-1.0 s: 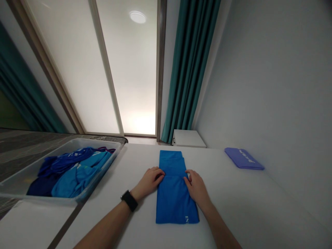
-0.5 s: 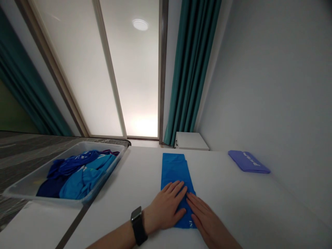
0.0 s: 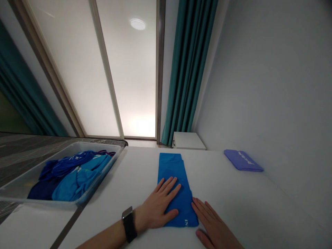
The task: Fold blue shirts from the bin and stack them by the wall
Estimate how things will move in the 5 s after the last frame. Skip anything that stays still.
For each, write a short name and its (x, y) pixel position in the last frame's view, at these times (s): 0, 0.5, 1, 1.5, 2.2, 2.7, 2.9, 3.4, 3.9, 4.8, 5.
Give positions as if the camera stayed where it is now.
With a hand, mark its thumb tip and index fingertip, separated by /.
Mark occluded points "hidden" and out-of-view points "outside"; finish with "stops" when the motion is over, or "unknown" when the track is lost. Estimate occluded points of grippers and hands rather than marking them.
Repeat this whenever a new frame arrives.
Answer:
blue marathon shirt with white print: (175, 190) (174, 189) (174, 189) (174, 200) (172, 184) (171, 184) (172, 185) (171, 185) (173, 189) stops
left hand: (178, 214)/(183, 187) (165, 242)/(180, 207) (163, 229)/(178, 207) (168, 231)/(178, 223) (168, 170)/(169, 172) (162, 169)/(160, 172) (161, 168)/(159, 171) (162, 167)/(162, 168) (161, 171)/(160, 175) stops
right hand: (197, 231)/(191, 205) (188, 220)/(178, 211) (193, 219)/(179, 211) (191, 241)/(179, 212) (180, 180)/(176, 183) (179, 176)/(178, 181) (183, 173)/(185, 179) (179, 168)/(181, 172) (180, 170)/(178, 173) (181, 171)/(178, 174) (182, 172)/(180, 177)

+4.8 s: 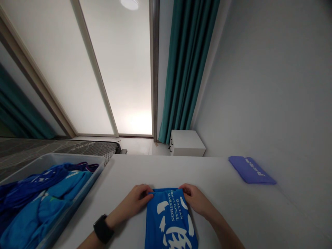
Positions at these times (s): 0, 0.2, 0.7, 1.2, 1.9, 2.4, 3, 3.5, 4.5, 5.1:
blue marathon shirt with white print: (170, 219) (170, 220) (171, 220) (171, 219) (170, 218) (168, 218) (169, 218) (167, 218) (160, 232) (162, 232)
left hand: (154, 194)/(153, 198) (155, 194)/(153, 198) (151, 198)/(150, 201) (154, 191)/(153, 194) (155, 189)/(153, 193) (154, 188)/(154, 195) (152, 191)/(156, 184) (165, 227)/(167, 200) (170, 233)/(170, 201) (163, 241)/(162, 208)
right hand: (179, 192)/(176, 195) (181, 193)/(179, 199) (179, 189)/(182, 197) (179, 190)/(179, 194) (179, 188)/(176, 189) (169, 200)/(169, 186) (155, 217)/(157, 194) (169, 209)/(172, 190) (180, 224)/(174, 209) (172, 226)/(167, 206)

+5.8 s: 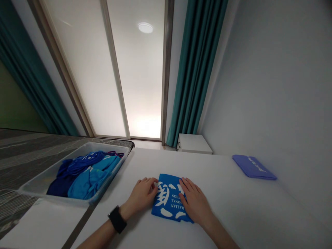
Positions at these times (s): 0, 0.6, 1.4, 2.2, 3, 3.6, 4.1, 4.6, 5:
blue marathon shirt with white print: (173, 198) (175, 209) (179, 204) (181, 202) (188, 199) (188, 194) (184, 193) (183, 194) (173, 188)
left hand: (156, 185)/(158, 183) (177, 201)/(176, 185) (192, 227)/(190, 190) (167, 188)/(170, 184) (182, 208)/(187, 189) (185, 218)/(188, 198) (180, 185)/(182, 175) (164, 169)/(167, 172) (170, 179)/(172, 170)
right hand: (180, 193)/(179, 180) (188, 217)/(188, 207) (197, 200)/(189, 185) (180, 213)/(172, 198) (188, 188)/(188, 176) (193, 213)/(187, 196) (187, 186)/(185, 176) (180, 190)/(180, 177) (175, 184)/(174, 173)

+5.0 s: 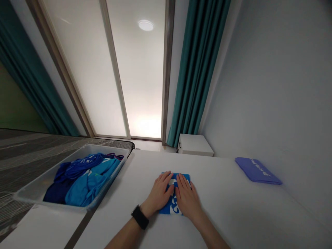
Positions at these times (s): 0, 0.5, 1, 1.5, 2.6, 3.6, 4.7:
blue marathon shirt with white print: (174, 193) (178, 193) (177, 193) (178, 191) (180, 185) (202, 191) (256, 167)
left hand: (171, 184)/(173, 174) (165, 178)/(167, 170) (170, 184)/(176, 182) (171, 192)/(176, 188) (183, 197)/(186, 191) (194, 175)/(195, 175) (249, 158)/(245, 158)
right hand: (176, 189)/(176, 177) (187, 184)/(185, 174) (180, 200)/(176, 190) (180, 207)/(174, 198) (196, 186)/(190, 184) (211, 188)/(206, 179) (266, 160)/(261, 155)

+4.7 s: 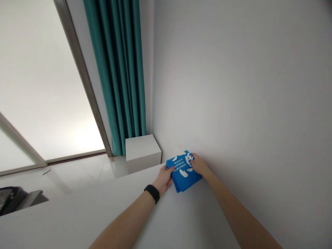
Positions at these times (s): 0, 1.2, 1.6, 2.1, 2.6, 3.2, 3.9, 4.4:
left hand: (177, 165)/(175, 164) (177, 158)/(177, 156) (182, 154)/(183, 154) (183, 154)/(186, 154) (180, 151)/(180, 155) (176, 153)/(175, 160) (173, 154)/(170, 160) (178, 156)/(174, 158)
right hand: (192, 159)/(189, 153) (190, 166)/(192, 157) (191, 168)/(195, 160) (190, 171)/(193, 166) (184, 168)/(183, 161) (177, 163)/(178, 155) (175, 168)/(175, 158) (181, 168)/(178, 162)

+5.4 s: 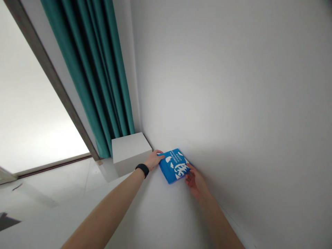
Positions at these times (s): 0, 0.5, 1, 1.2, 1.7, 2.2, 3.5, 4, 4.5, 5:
left hand: (167, 155)/(163, 153) (164, 155)/(163, 155) (161, 154)/(164, 155) (161, 155)/(164, 156) (153, 154)/(157, 154) (155, 170)/(159, 166) (156, 170)/(159, 164) (172, 168)/(169, 157) (172, 170)/(167, 158) (164, 173)/(161, 161)
right hand: (188, 170)/(187, 164) (190, 169)/(188, 165) (173, 157)/(171, 151) (171, 158)/(171, 151) (166, 164)/(167, 154) unknown

